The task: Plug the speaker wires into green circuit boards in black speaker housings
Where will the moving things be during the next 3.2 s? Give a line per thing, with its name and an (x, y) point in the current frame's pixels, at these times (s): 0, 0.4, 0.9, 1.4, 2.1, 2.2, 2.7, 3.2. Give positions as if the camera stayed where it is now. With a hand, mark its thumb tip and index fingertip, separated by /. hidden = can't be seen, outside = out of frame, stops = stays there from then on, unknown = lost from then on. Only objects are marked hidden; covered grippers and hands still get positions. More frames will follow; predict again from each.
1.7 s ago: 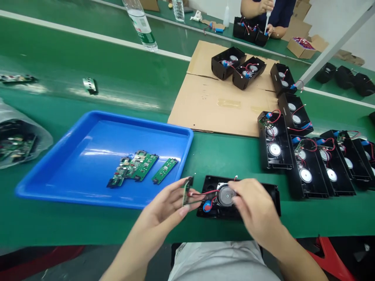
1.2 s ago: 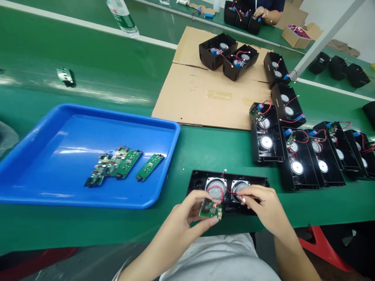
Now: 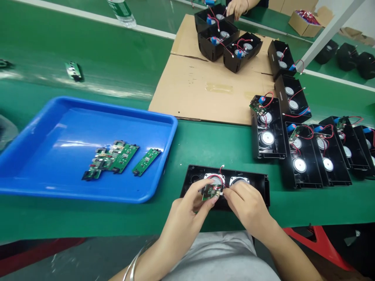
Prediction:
left hand: (214, 197)/(215, 183) (215, 198)/(219, 186) (212, 198)/(222, 188) (209, 201)/(210, 190) (207, 197)/(207, 185) (210, 196)/(211, 182) (217, 197)/(219, 175) (215, 198)/(226, 182)
right hand: (227, 193)/(223, 197) (227, 192)/(224, 200) (221, 194)/(223, 199) (217, 184)/(219, 181) (235, 186)/(233, 189) (238, 194)/(235, 197) (231, 197)/(228, 206) (225, 195)/(225, 203)

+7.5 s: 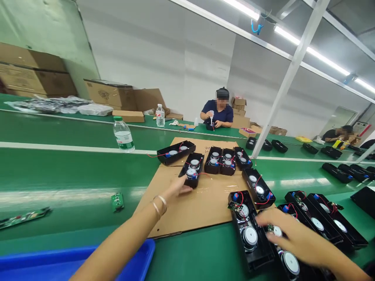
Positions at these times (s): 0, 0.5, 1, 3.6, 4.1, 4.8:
black speaker housing: (176, 152) (176, 152) (175, 150) outside stops
black speaker housing: (192, 169) (188, 193) stops
black speaker housing: (213, 160) (212, 159) (212, 187) (215, 197) stops
green circuit board: (118, 202) (118, 202) (118, 202) (78, 222) outside outside
left hand: (191, 178)/(190, 180) (157, 181)/(154, 182) (171, 161)/(167, 157) (83, 213)/(60, 227) outside outside
right hand: (262, 225)/(253, 214) (208, 174)/(209, 170) (215, 215)/(213, 213) outside outside outside

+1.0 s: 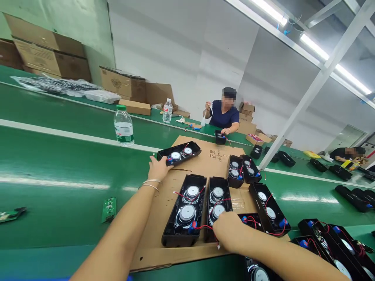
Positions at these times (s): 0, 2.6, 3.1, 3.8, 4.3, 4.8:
black speaker housing: (179, 153) outside stops
black speaker housing: (219, 206) (221, 220) stops
green circuit board: (109, 209) (36, 243) hidden hidden hidden hidden
left hand: (173, 165)/(169, 159) (49, 227)/(9, 246) unknown

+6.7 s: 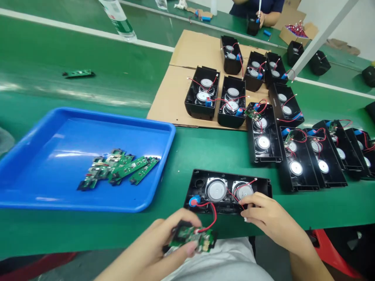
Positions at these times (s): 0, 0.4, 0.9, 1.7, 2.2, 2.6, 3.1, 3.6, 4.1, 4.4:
green circuit board: (193, 237) (218, 199) (217, 198) (211, 201) (216, 204) (223, 203) (222, 197) (215, 198) (214, 197) (216, 194)
left hand: (200, 232)/(206, 226) (216, 202)/(219, 195) (215, 204)/(223, 197) (216, 203)/(224, 199) (215, 207)/(229, 205) (217, 208)/(221, 199) (218, 200)/(218, 189) (218, 199)/(222, 192) (219, 198)/(225, 194) (219, 195)/(222, 195)
right hand: (246, 212)/(239, 220) (234, 197)/(227, 200) (229, 199)/(226, 206) (229, 200)/(224, 205) (227, 201)/(226, 199) (243, 189)/(240, 189) (246, 198)/(242, 203) (230, 197)/(228, 207) (225, 202)/(225, 209) (226, 202)/(223, 209)

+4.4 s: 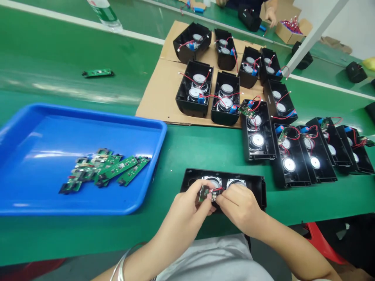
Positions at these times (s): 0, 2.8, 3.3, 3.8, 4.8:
black speaker housing: (224, 190) hidden (281, 162) (284, 166) (305, 158)
black speaker housing: (289, 156) (289, 156) (298, 158) (307, 156) (329, 150)
black speaker housing: (315, 155) hidden (361, 147) stops

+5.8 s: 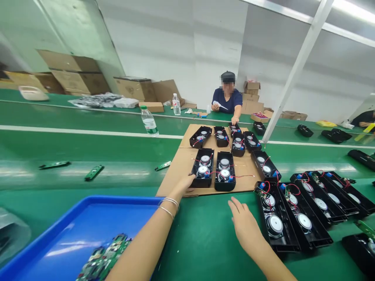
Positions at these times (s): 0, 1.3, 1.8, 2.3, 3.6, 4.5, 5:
green circuit board: (163, 165) (160, 168) hidden hidden (163, 279) (160, 273) outside
green circuit board: (94, 173) (94, 173) hidden hidden (140, 261) stops

